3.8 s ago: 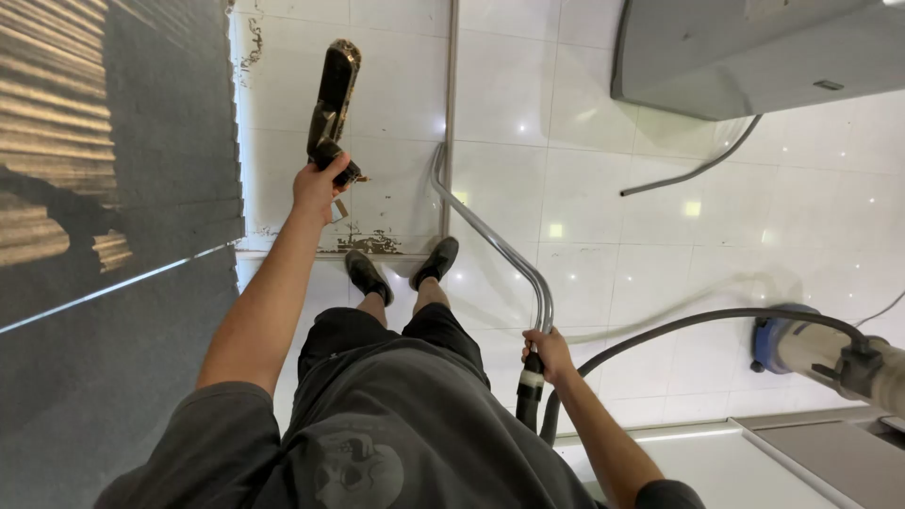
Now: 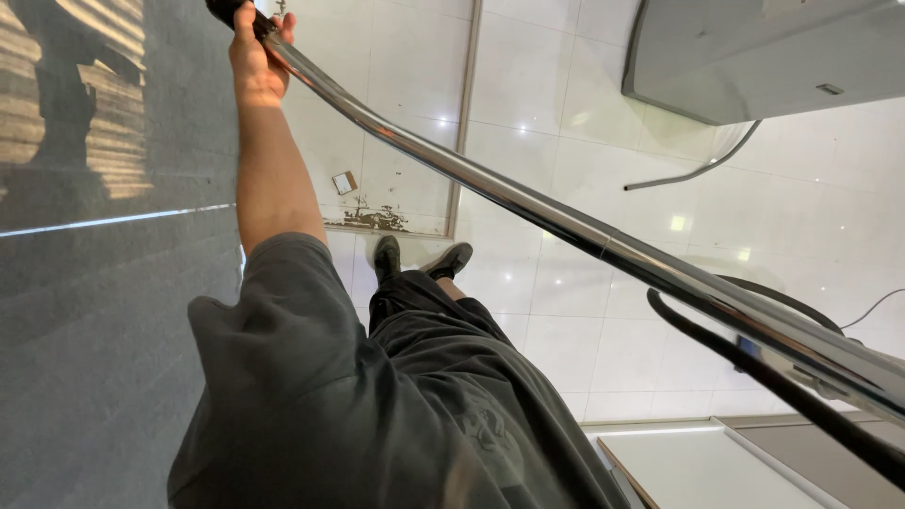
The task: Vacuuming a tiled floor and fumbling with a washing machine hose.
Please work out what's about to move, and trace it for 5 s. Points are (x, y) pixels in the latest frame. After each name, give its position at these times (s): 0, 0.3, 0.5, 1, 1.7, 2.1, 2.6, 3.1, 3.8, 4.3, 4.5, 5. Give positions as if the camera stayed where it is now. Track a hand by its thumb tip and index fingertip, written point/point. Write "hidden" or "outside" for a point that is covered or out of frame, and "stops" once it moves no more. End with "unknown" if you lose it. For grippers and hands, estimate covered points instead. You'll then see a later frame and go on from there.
black vacuum floor nozzle: (223, 9) (238, 36) (216, 63) (413, 116) (587, 143) (593, 80) outside outside (576, 92) outside outside outside
chrome vacuum wand with black hose: hidden hidden hidden (581, 304) (599, 266) (602, 210) (631, 95) (628, 8) (632, 221) (618, 63) outside outside
left hand: (248, 2)/(269, 19) (268, 18)/(275, 31) (248, 60)/(258, 69) (523, 298)/(529, 255) (600, 306)/(601, 303) (601, 255)/(606, 251) (650, 151)/(638, 147) (594, 76)/(604, 68) (654, 277)/(657, 271) (619, 104)/(626, 101) (632, 28)/(641, 16) outside

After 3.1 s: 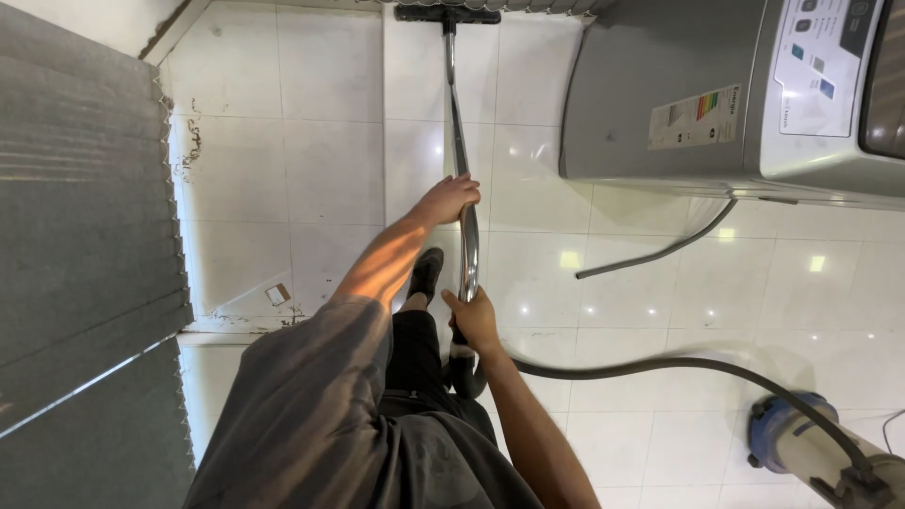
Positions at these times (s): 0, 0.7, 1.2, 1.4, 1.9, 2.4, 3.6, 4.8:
black vacuum floor nozzle: (448, 16) (425, 253) (339, 160) (314, 135) (301, 122) (304, 96) (354, 423) (289, 508)
chrome vacuum wand with black hose: (462, 167) (509, 381) (436, 247) (416, 195) (371, 41) outside (423, 379) (412, 472)
left hand: (466, 214)/(476, 205) (544, 437)/(548, 430) (475, 262)/(479, 262) (457, 200)/(460, 191) outside/(413, 8) outside (442, 328)/(430, 325) (461, 422)/(454, 422)
right hand: (443, 291)/(458, 301) outside (489, 374)/(513, 375) (483, 306)/(505, 295) outside outside (500, 454)/(499, 410) outside

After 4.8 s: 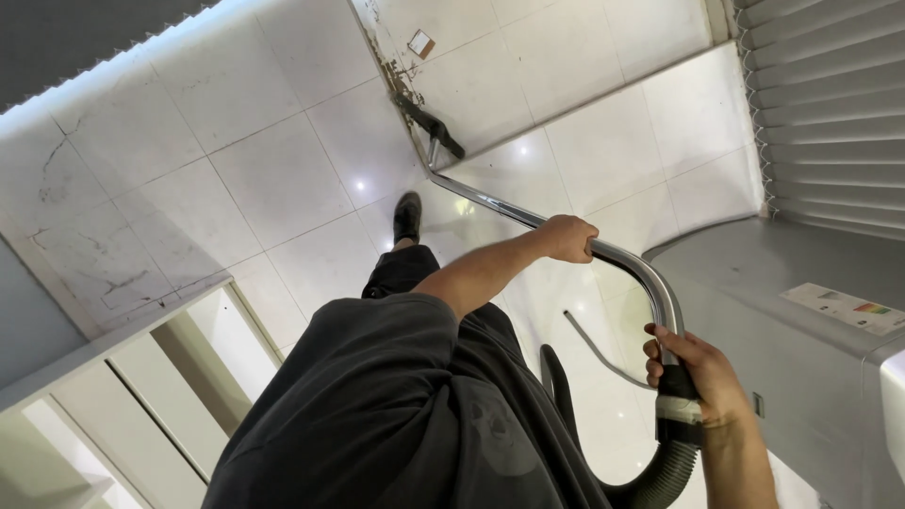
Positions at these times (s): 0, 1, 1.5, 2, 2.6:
black vacuum floor nozzle: (431, 126) outside outside outside outside
chrome vacuum wand with black hose: (549, 229) (470, 90) outside (358, 21) (347, 20)
left hand: (585, 253)/(579, 248) (499, 138)/(503, 136) (386, 14)/(392, 12) (385, 100)/(381, 88) (363, 95)/(372, 85)
right hand: (658, 332)/(649, 331) (548, 133)/(533, 154) outside (311, 3)/(310, 29) (213, 10)/(259, 61)

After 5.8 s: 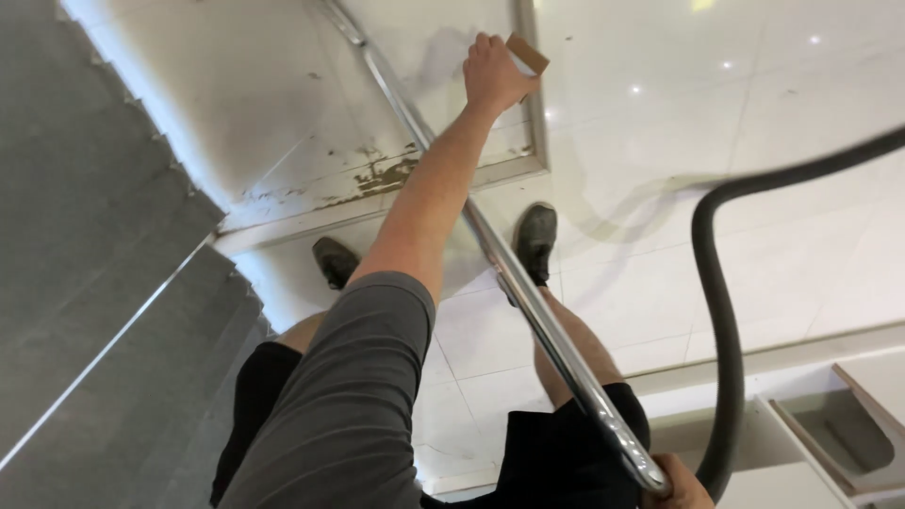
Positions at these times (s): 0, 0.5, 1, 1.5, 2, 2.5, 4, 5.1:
black vacuum floor nozzle: hidden outside (110, 183) (368, 344) (172, 394) (416, 504) hidden outside
chrome vacuum wand with black hose: (488, 240) (483, 251) (465, 411) outside outside outside hidden outside
small brown and white cardboard piece: (526, 57) (579, 76) stops
left hand: (540, 77)/(502, 50) (543, 167)/(537, 179) (499, 400)/(503, 389) (645, 505)/(658, 499) (570, 461)/(586, 457) outside outside outside
right hand: (647, 482)/(642, 465) (640, 499)/(639, 483) outside outside outside outside outside outside

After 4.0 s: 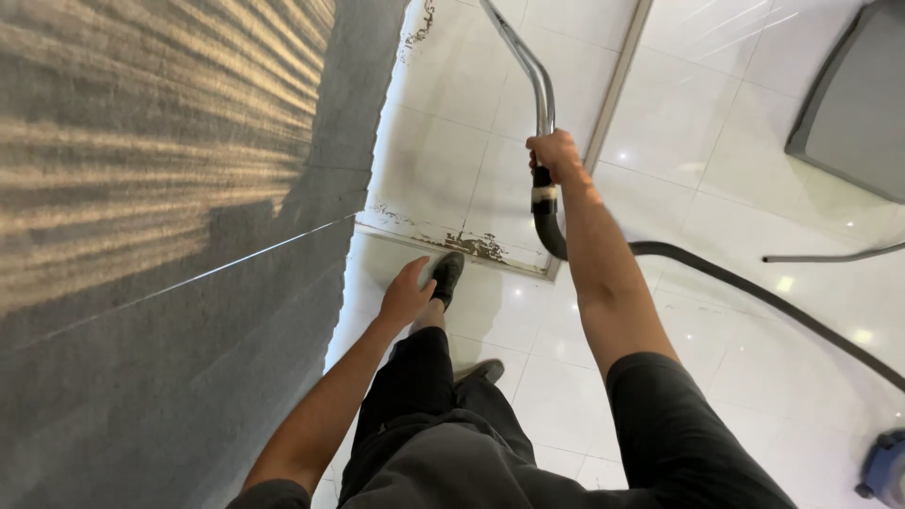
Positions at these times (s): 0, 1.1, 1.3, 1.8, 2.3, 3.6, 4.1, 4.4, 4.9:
black vacuum floor nozzle: hidden (495, 290) (544, 311) (577, 295) (577, 187) outside outside outside (749, 371)
chrome vacuum wand with black hose: (527, 59) (549, 413) (579, 436) (604, 425) (608, 342) outside outside outside (807, 446)
left hand: (434, 282)/(427, 259) (580, 447)/(545, 412) (605, 478)/(569, 435) (591, 456)/(605, 416) (580, 343)/(590, 333) outside outside outside (751, 414)/(749, 404)
right hand: (529, 144)/(536, 146) outside outside outside outside outside outside outside outside

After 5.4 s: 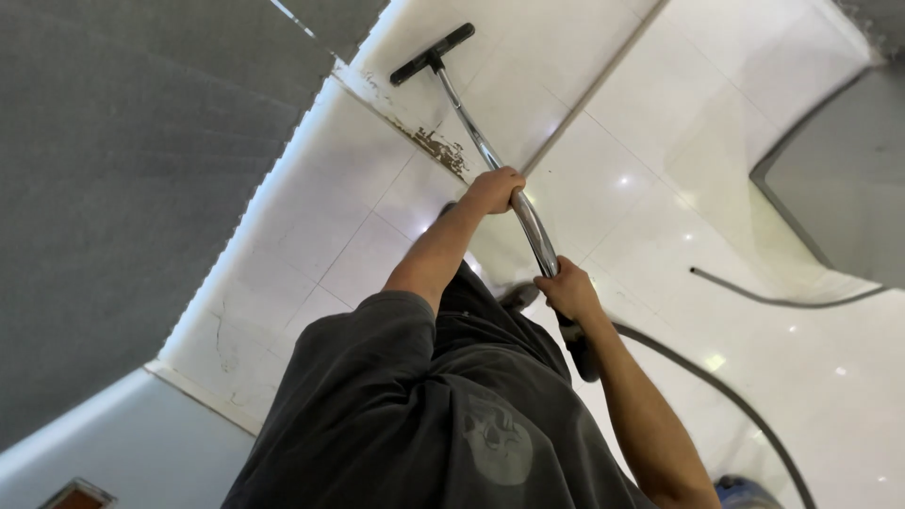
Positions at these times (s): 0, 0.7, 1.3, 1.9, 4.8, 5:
black vacuum floor nozzle: (433, 54) (408, 38) (546, 136) (538, 171) (473, 182) (486, 176)
chrome vacuum wand with black hose: (499, 170) (508, 129) (663, 208) (660, 206) (760, 3) (682, 33)
left hand: (510, 205)/(515, 194) (529, 159)/(532, 142) (699, 235)/(700, 230) (693, 215)/(696, 209) (502, 191)/(505, 196) (522, 197)/(519, 209)
right hand: (535, 282)/(548, 281) (587, 206)/(590, 202) (832, 304)/(827, 298) (824, 286)/(830, 270) outside outside

